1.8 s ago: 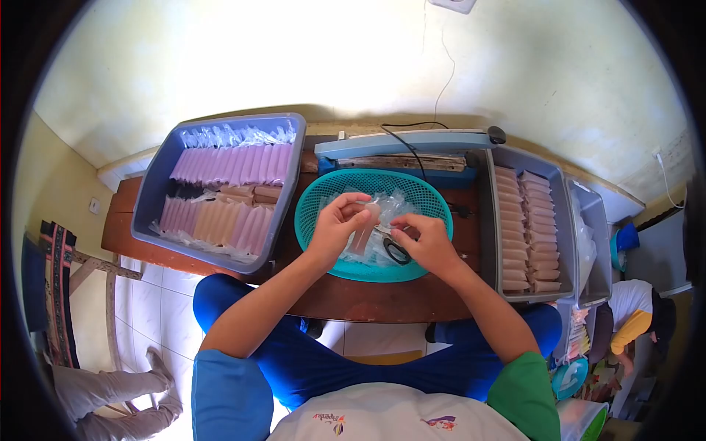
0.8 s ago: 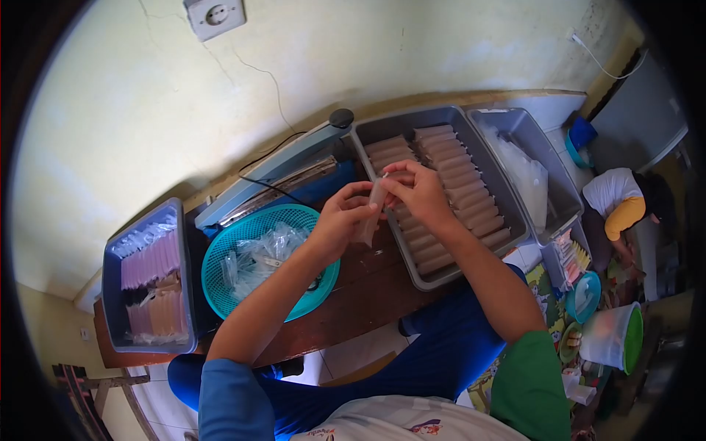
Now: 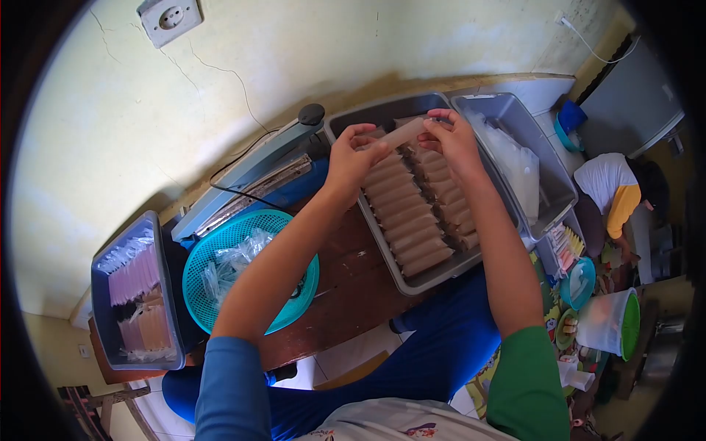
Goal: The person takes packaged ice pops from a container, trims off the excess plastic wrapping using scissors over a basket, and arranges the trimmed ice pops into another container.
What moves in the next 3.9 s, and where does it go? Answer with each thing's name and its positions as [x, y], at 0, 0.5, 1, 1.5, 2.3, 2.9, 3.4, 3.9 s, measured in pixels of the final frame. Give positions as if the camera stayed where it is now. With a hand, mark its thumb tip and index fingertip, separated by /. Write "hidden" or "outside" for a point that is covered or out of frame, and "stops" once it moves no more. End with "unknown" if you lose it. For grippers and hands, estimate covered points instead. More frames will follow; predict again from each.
tan ice pop: [402, 136] [413, 130] [416, 119] [418, 122] [420, 116] stops
left hand: [386, 146]/[376, 129] [400, 138]/[400, 128] [403, 124]/[406, 116] [403, 125]/[396, 118] [406, 126]/[404, 115] [406, 126]/[406, 115] [381, 132]/[377, 123] [254, 250]/[252, 241]
right hand: [426, 122]/[427, 115] [429, 123]/[431, 118] [428, 118]/[431, 109] [428, 127]/[431, 115] [427, 127]/[433, 114] [423, 127]/[426, 116] [410, 141]/[410, 136] [341, 205]/[343, 200]

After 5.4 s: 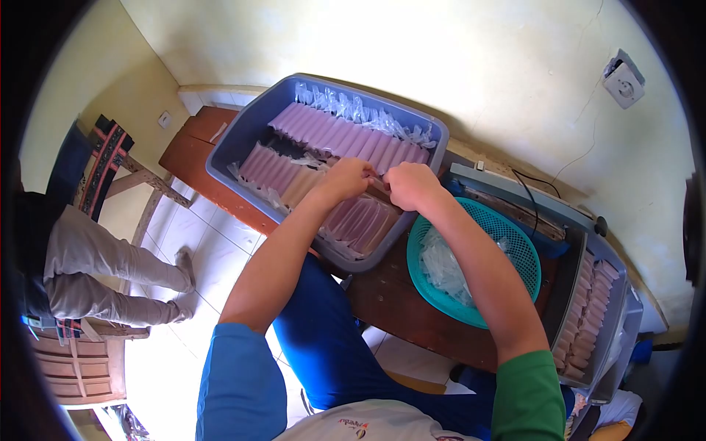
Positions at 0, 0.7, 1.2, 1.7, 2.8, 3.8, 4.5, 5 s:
tan ice pop: [379, 185] [375, 184] [383, 175] [446, 220] [475, 265] [470, 276] [468, 275] [460, 275]
left hand: [371, 181]/[372, 174] [372, 191]/[377, 179] [381, 179]/[389, 173] [439, 195]/[444, 189] [493, 249]/[496, 250] [491, 269]/[488, 280] [488, 270]/[482, 280] [484, 249]/[485, 261]
right hand: [395, 189]/[394, 186] [389, 192]/[388, 190] [386, 178]/[386, 169] [443, 242]/[449, 227] [493, 250]/[489, 237] [496, 249]/[491, 251] [496, 237]/[495, 250] [503, 238]/[480, 236]

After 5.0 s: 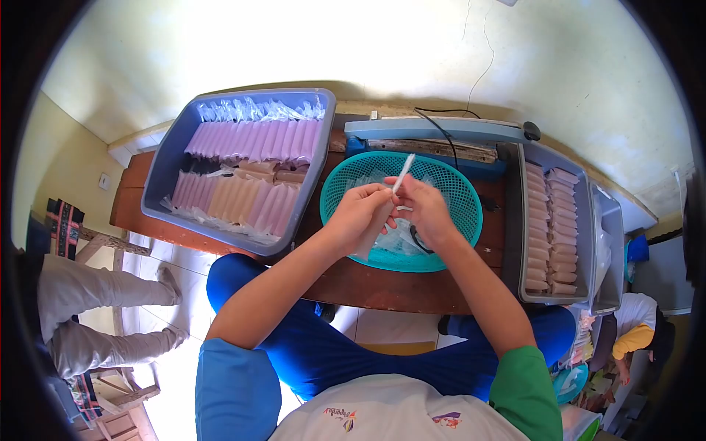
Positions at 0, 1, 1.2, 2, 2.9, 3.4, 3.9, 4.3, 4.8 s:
tan ice pop: [375, 225] [378, 229] [378, 230] [374, 221] [376, 208] [376, 195] [378, 201] [380, 206] [380, 207]
black-handled scissors: [416, 233] [416, 233] [416, 233] [413, 222] [436, 221] [447, 231] [443, 231] stops
left hand: [389, 191]/[396, 202] [396, 208]/[398, 221] [396, 208]/[399, 221] [385, 183]/[394, 197] [388, 186]/[392, 179] [389, 189]/[389, 178] [395, 199]/[390, 189] [399, 204]/[395, 194] [401, 206]/[398, 194]
right hand: [407, 174]/[387, 181] [402, 181]/[398, 191] [404, 179]/[400, 188] [419, 235]/[419, 221] [438, 233]/[434, 207] [446, 249]/[441, 238] [442, 243]/[436, 236] stops

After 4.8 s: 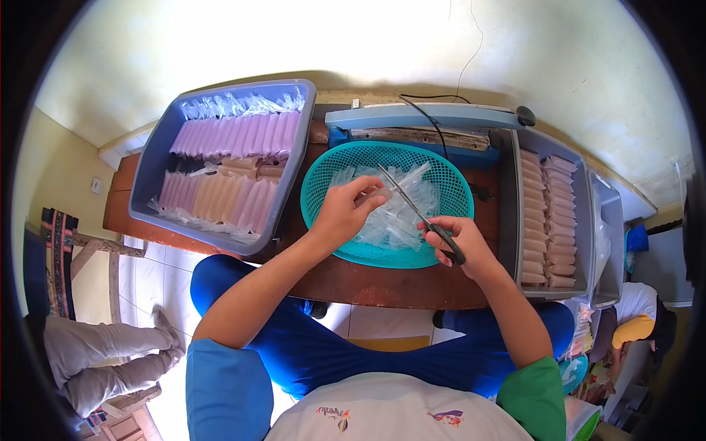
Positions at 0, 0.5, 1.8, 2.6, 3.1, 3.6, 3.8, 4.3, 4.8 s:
tan ice pop: [362, 201] [361, 198] [458, 235] [561, 248] [546, 250] [540, 280] stops
black-handled scissors: [428, 224] [430, 223] [386, 214] stops
left hand: [384, 199]/[381, 186] [382, 196]/[378, 186] [471, 224]/[464, 218] [548, 262]/[557, 240] [550, 267]/[549, 245] [523, 283]/[528, 279] [522, 278]/[529, 275] [520, 279]/[533, 276] [528, 277]/[543, 274]
right hand: [424, 235]/[420, 229] [425, 238]/[424, 230] [481, 231]/[477, 214] [576, 238]/[569, 234] [553, 269]/[551, 255] [548, 283]/[546, 273] [548, 283]/[546, 275] [551, 283]/[545, 278] [554, 282]/[548, 277]

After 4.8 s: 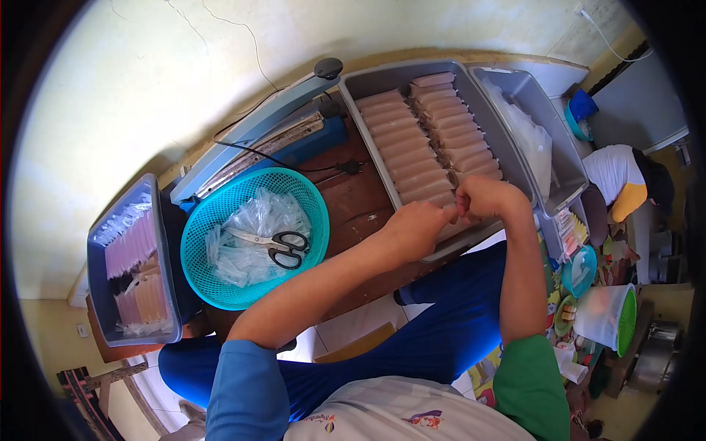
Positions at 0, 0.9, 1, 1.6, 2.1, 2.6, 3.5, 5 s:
tan ice pop: [155, 301] [155, 301] [155, 301] [155, 301] [155, 301] [155, 301] [153, 302] [136, 271]
left hand: [433, 234]/[451, 220] [427, 235]/[448, 226] [428, 235]/[448, 226] [418, 232]/[423, 219] [262, 299]/[259, 288] [184, 321]/[180, 312] [142, 300]/[143, 297] [137, 281]/[125, 274]
right hand: [477, 218]/[468, 216] [475, 212]/[467, 219] [473, 214]/[467, 219] [458, 217]/[461, 207] [338, 252]/[342, 243] [231, 292]/[229, 286] [149, 284]/[146, 280] [142, 266]/[143, 255]

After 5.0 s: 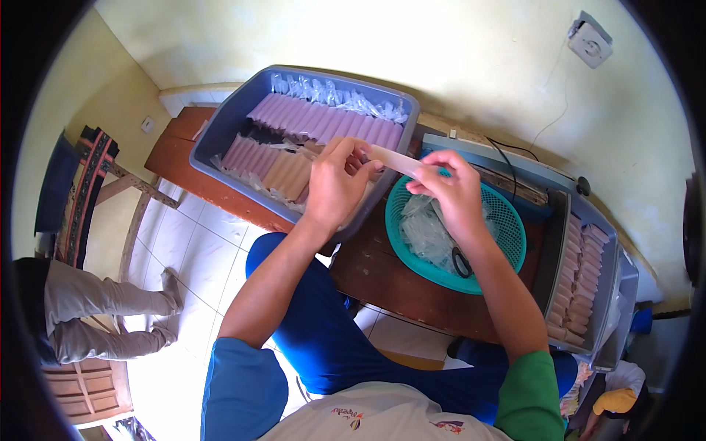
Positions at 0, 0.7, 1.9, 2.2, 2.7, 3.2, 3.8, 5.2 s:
tan ice pop: [397, 162] [457, 226] [442, 247] [437, 251] [435, 252] [435, 260] [446, 239] [441, 256]
left hand: [375, 166]/[369, 148] [469, 211]/[467, 196] [469, 230]/[472, 224] [463, 222]/[467, 230] [462, 225]/[467, 232] [465, 231]/[466, 241] [465, 231]/[462, 237] [459, 251]/[453, 254]
right hand: [420, 169]/[423, 162] [481, 231]/[482, 220] [472, 222]/[468, 217] [464, 228]/[462, 223] [461, 233]/[459, 224] [463, 237]/[464, 233] [465, 222]/[464, 224] [462, 219]/[460, 221]

